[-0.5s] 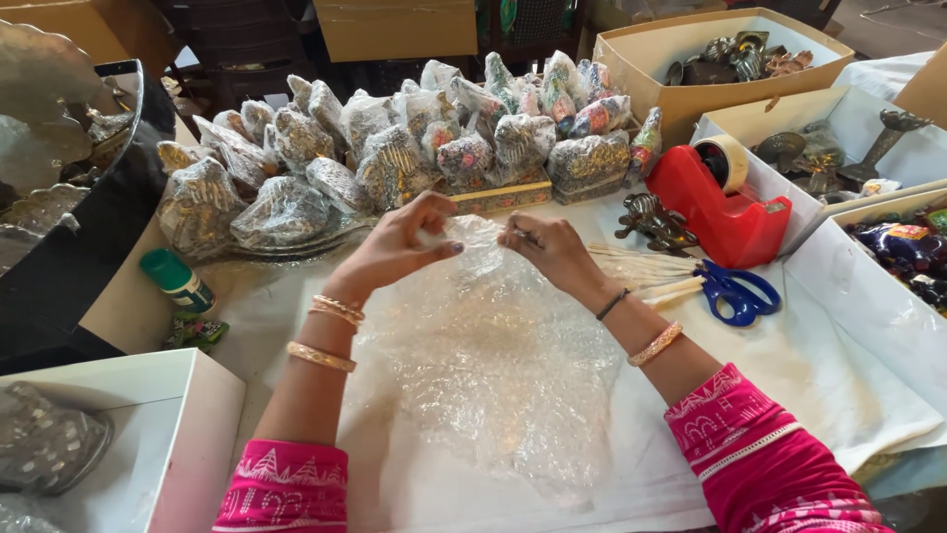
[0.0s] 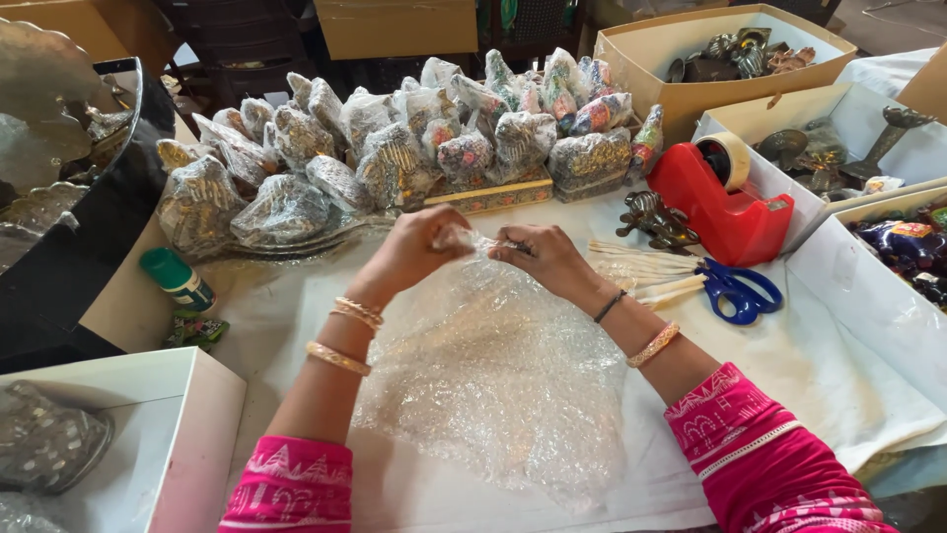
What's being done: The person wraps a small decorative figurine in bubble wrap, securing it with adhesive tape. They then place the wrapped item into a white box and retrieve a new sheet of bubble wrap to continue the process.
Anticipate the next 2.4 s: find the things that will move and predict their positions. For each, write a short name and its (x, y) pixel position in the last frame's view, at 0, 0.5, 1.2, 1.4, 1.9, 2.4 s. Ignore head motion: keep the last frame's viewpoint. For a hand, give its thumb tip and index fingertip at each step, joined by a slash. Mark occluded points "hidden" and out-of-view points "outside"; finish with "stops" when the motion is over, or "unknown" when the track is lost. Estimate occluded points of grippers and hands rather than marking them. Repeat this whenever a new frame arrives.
clear bubble wrap sheet: (491, 363) (476, 335) (479, 333) (480, 333) (501, 316) (479, 317)
small dark metal figurine: (656, 221) (656, 221) (656, 221) (656, 221) (656, 221) (621, 227)
left hand: (466, 239)/(462, 220) (422, 216)/(413, 212) (369, 245)/(370, 228) (354, 230)/(353, 226) (488, 279)/(476, 242) (458, 259)/(446, 246)
right hand: (492, 255)/(500, 247) (486, 260)/(491, 233) (479, 324)/(468, 263) (481, 325)/(473, 263) (561, 257)/(580, 242) (616, 246)/(621, 242)

